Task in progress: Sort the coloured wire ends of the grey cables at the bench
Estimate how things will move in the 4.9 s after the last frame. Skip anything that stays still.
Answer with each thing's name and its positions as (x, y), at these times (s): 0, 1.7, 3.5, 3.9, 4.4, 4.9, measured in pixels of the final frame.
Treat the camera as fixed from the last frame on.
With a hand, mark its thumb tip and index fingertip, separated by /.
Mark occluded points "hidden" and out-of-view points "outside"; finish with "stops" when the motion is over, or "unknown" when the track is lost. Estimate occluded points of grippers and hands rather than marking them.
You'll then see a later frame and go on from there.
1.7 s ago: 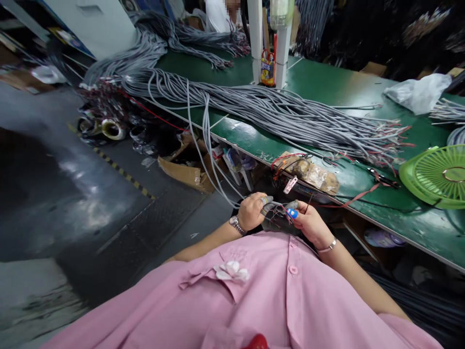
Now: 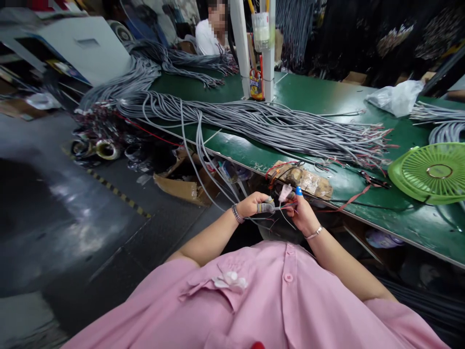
grey cable with coloured wire ends: (209, 168) (209, 176) (227, 198) hidden hidden hidden
grey cable with coloured wire ends: hidden hidden (226, 126) (216, 165) (209, 187) (214, 183)
left hand: (273, 210)/(273, 212) (268, 232)/(269, 233) (268, 127)/(260, 130) (297, 279)/(293, 263) (253, 230)/(254, 237) (271, 232)/(269, 236)

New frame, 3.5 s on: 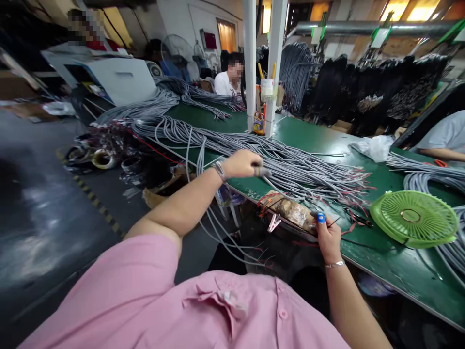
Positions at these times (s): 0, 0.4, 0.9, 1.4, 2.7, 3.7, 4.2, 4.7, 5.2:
grey cable with coloured wire ends: (227, 159) (212, 192) (201, 210) (206, 207) (206, 205) (205, 204) (204, 207) (203, 204) (203, 202)
left hand: (262, 163)/(255, 164) (272, 316)/(270, 299) (236, 260)/(237, 269) (254, 264)/(252, 269) (258, 248)/(258, 252) (258, 261)/(257, 261) (251, 280)/(254, 279) (257, 262)/(258, 260) (259, 264)/(259, 262)
right hand: (319, 217)/(313, 215) (328, 216)/(321, 220) (305, 229)/(303, 225) (264, 242)/(267, 243) (273, 239)/(275, 241) (267, 255)/(267, 256) (258, 252)/(263, 252) (278, 258)/(278, 247) (267, 248)/(273, 241)

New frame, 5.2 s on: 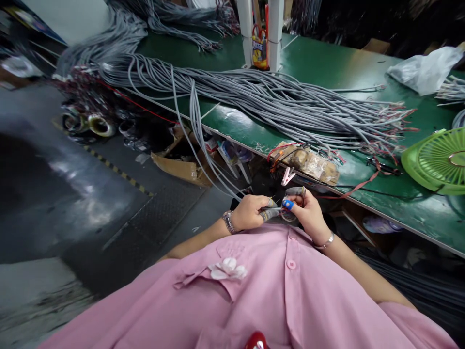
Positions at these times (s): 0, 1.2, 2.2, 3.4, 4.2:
grey cable with coloured wire ends: (207, 157) (208, 158) (208, 158) (205, 162) (196, 161)
left hand: (277, 216)/(277, 214) (274, 205)/(281, 200) (280, 208)/(278, 188) (269, 207)/(269, 208) (273, 213)/(273, 212)
right hand: (286, 202)/(290, 195) (294, 206)/(296, 198) (292, 206)/(293, 200) (283, 213)/(284, 204) (315, 203)/(309, 208)

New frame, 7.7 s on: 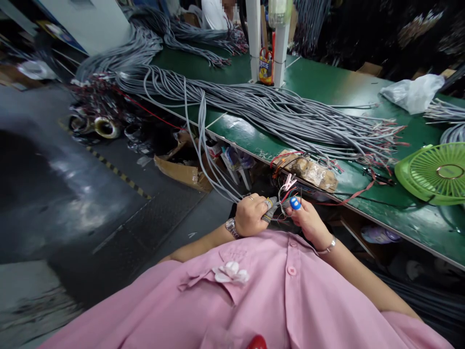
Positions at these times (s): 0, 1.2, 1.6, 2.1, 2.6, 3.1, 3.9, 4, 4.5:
left hand: (271, 210)/(269, 211) (268, 205)/(269, 202) (268, 203)/(267, 201) (267, 202)/(268, 201) (267, 202)/(268, 198) (272, 209)/(271, 208) stops
right hand: (290, 200)/(290, 210) (292, 198)/(300, 189) (295, 204)/(296, 197) (293, 218)/(283, 212) (294, 208)/(292, 206) (288, 197)/(292, 194) stops

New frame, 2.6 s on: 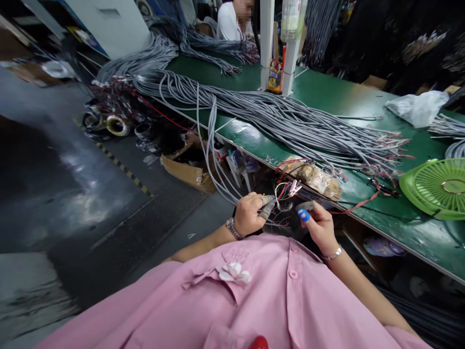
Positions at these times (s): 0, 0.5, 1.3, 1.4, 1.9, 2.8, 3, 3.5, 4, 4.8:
left hand: (271, 206)/(273, 202) (276, 213)/(275, 212) (275, 214)/(274, 213) (276, 214)/(275, 213) (275, 214)/(274, 214) (275, 214)/(273, 214) (275, 214)/(273, 216) (276, 207)/(278, 208) (275, 204)/(276, 206) (275, 213)/(276, 207)
right hand: (298, 213)/(296, 211) (293, 202)/(296, 199) (293, 202)/(296, 199) (292, 202)/(296, 199) (293, 204)/(295, 200) (297, 201)/(297, 201) (292, 203)/(297, 199) (291, 206)/(294, 203) (294, 202)/(297, 199) (297, 204)/(300, 198)

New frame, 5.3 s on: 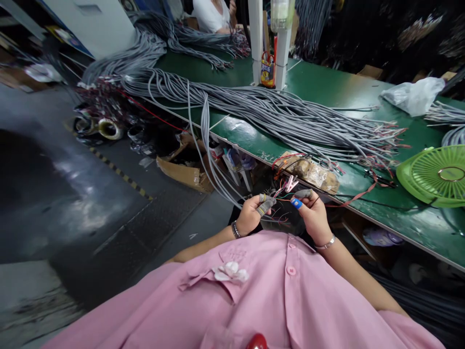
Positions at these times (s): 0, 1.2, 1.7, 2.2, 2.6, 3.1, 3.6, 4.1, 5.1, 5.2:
left hand: (273, 204)/(274, 204) (275, 204)/(277, 199) (275, 208)/(277, 202) (282, 198)/(284, 193) (283, 197)/(284, 195) (283, 201)/(283, 199) (273, 222)/(276, 219) (277, 213)/(279, 210) (276, 199)/(277, 194) (279, 196)/(280, 191)
right hand: (294, 202)/(299, 196) (288, 226)/(274, 225) (305, 196)/(301, 203) (299, 180)/(294, 190) (294, 177)/(294, 187) (299, 176)/(294, 188) (298, 189)/(294, 199) (284, 231)/(288, 230) (300, 179)/(292, 191) (296, 177)/(291, 189)

